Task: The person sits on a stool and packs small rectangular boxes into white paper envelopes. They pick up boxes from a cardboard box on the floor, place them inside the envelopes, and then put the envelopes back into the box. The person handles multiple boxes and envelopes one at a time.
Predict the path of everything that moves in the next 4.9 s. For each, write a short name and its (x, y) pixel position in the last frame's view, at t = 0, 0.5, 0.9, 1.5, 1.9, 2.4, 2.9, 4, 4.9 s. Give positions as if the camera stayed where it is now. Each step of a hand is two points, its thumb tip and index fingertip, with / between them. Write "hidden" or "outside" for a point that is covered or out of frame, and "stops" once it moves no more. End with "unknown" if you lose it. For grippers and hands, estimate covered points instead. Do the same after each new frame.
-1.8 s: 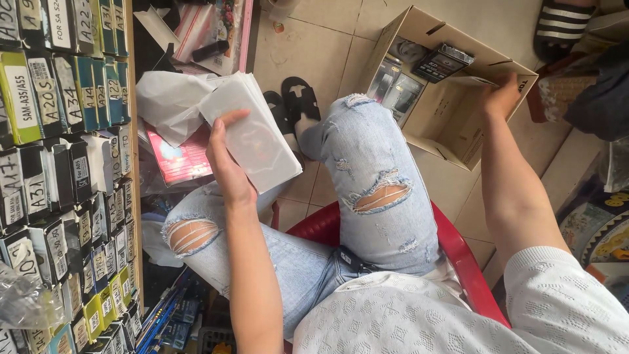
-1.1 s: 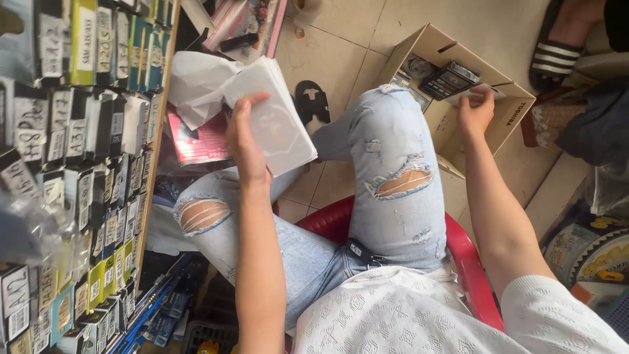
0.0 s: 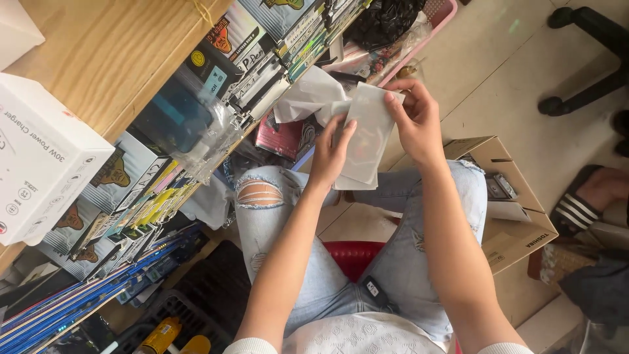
stack of white paper envelopes: (362, 141) (363, 149) (364, 150) (365, 157) (364, 153) (364, 153) (361, 153) (353, 150) (359, 158)
black HD Glass screen protector: hidden hidden hidden (404, 92) (400, 90) (431, 73) (400, 87) (379, 82) (393, 99)
translucent white paper envelope: (369, 134) (370, 144) (371, 144) (374, 150) (372, 147) (371, 146) (365, 145) (355, 145) (361, 154)
left hand: (357, 119)/(354, 110) (363, 134)/(368, 140) (363, 133)/(369, 138) (372, 137)/(374, 143) (371, 130)/(375, 139) (365, 134)/(368, 144) (362, 127)/(369, 139) (350, 122)/(354, 131) (361, 131)/(367, 134)
right hand: (388, 96)/(387, 88) (386, 96)/(386, 102) (387, 97)/(389, 98) (414, 79)/(411, 86) (402, 79)/(400, 89) (446, 68)/(438, 77) (411, 79)/(406, 88) (360, 128)/(346, 101) (412, 83)/(424, 47)

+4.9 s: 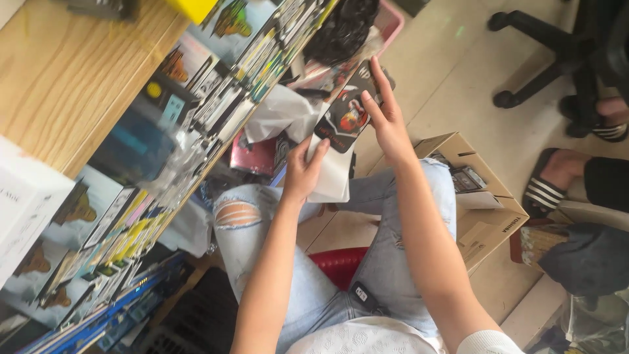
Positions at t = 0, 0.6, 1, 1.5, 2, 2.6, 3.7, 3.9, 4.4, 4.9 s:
stack of white paper envelopes: (328, 167) (325, 162) (327, 163) (319, 159) (323, 163) (318, 159) (314, 158) (317, 159) (324, 165) (316, 160)
black HD Glass screen protector: (352, 108) (343, 95) (351, 106) (330, 94) (341, 102) (325, 92) (319, 92) (325, 93) (347, 104) (325, 96)
translucent white paper envelope: (330, 163) (326, 158) (329, 159) (320, 155) (325, 160) (319, 156) (315, 155) (318, 155) (326, 161) (317, 156)
left hand: (326, 142)/(334, 144) (317, 138)/(325, 141) (324, 143)/(328, 151) (311, 132)/(317, 139) (317, 138)/(325, 140) (304, 134)/(312, 132) (301, 132)/(309, 140) (304, 133)/(310, 142) (319, 140)/(327, 143) (301, 134)/(309, 137)
right hand: (365, 93)/(372, 59) (327, 138)/(308, 131) (366, 89)/(367, 62) (317, 151)/(305, 121) (360, 92)/(370, 59) (324, 152)/(305, 132) (323, 146)/(310, 137) (326, 139)/(315, 142) (375, 89)/(385, 58) (327, 138)/(307, 128)

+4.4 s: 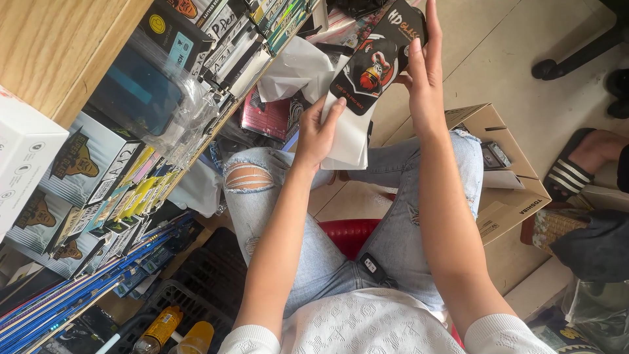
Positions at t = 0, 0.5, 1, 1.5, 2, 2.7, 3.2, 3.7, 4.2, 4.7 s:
black HD Glass screen protector: (378, 60) (353, 49) (361, 51) (372, 58) (372, 57) (372, 58) (381, 62) (393, 53) (409, 40) (381, 55)
translucent white paper envelope: (347, 126) (337, 120) (340, 119) (345, 122) (344, 122) (343, 123) (349, 124) (359, 118) (351, 134) (351, 135)
left hand: (341, 101)/(350, 105) (322, 94)/(330, 97) (328, 94)/(335, 102) (336, 99)/(345, 102) (335, 98)/(343, 99) (337, 98)/(341, 106) (341, 101)/(349, 107) (338, 95)/(352, 101) (338, 97)/(343, 113) (337, 96)/(339, 117)
right hand: (415, 41)/(432, 2) (354, 99)/(330, 86) (384, 68)/(360, 62) (375, 69)/(377, 28) (362, 82)/(347, 57) (339, 113)/(325, 87) (409, 42)/(445, 8) (397, 54)/(394, 45) (415, 45)/(414, 38) (383, 63)/(381, 55)

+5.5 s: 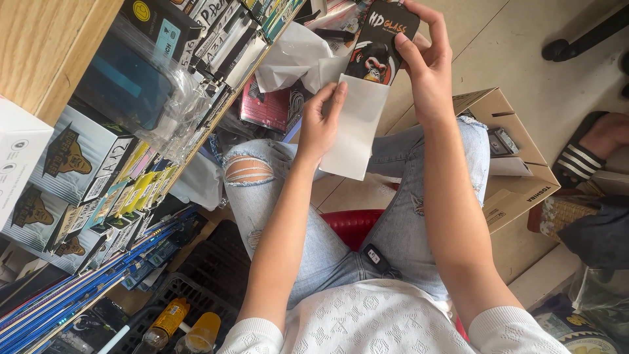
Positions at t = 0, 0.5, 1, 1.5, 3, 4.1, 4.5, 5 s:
stack of white paper envelopes: (344, 118) (344, 116) (342, 114) (338, 105) (358, 104) (345, 103) (337, 99) (341, 96)
black HD Glass screen protector: (376, 55) (363, 77) (351, 89) hidden hidden hidden hidden hidden
translucent white paper envelope: (354, 127) (351, 127) (347, 125) (347, 121) (502, 178) (498, 175) stops
left hand: (344, 87)/(341, 109) (340, 86)/(337, 110) (334, 84)/(331, 107) (329, 80)/(333, 102) (336, 78)/(363, 83) (333, 92)/(346, 72) (337, 83)/(327, 62) (335, 82)/(342, 84)
right hand: (397, 36)/(406, 11) (388, 43)/(384, 32) (370, 60)/(364, 58) (359, 83)/(358, 76) (500, 180)/(506, 181) (507, 103)/(511, 97) (366, 26)/(365, 14) (368, 41)/(365, 38)

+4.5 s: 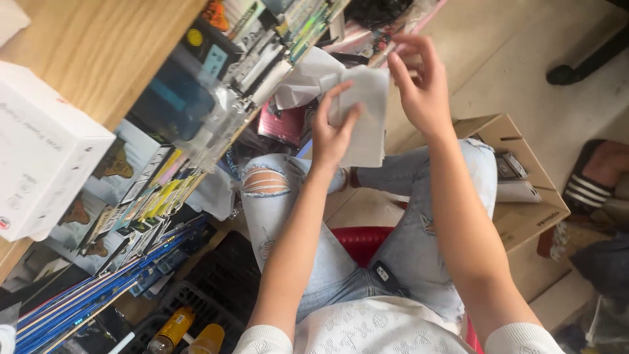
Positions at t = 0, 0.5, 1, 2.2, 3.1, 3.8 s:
stack of white paper envelopes: (360, 118) (363, 116) (368, 126) (369, 137) (361, 136) (362, 134)
black and gold Super X Glass screen protector: hidden hidden hidden (411, 63) (389, 57) (390, 60)
left hand: (360, 104)/(351, 84) (359, 103)/(364, 105) (371, 111)/(376, 113) (369, 114)/(374, 119) (357, 105)/(363, 115) (360, 106)/(353, 126)
right hand: (393, 54)/(392, 44) (393, 67)/(389, 64) (393, 74)/(395, 85) (442, 45)/(433, 36) (363, 105)/(347, 89) (378, 85)/(374, 50)

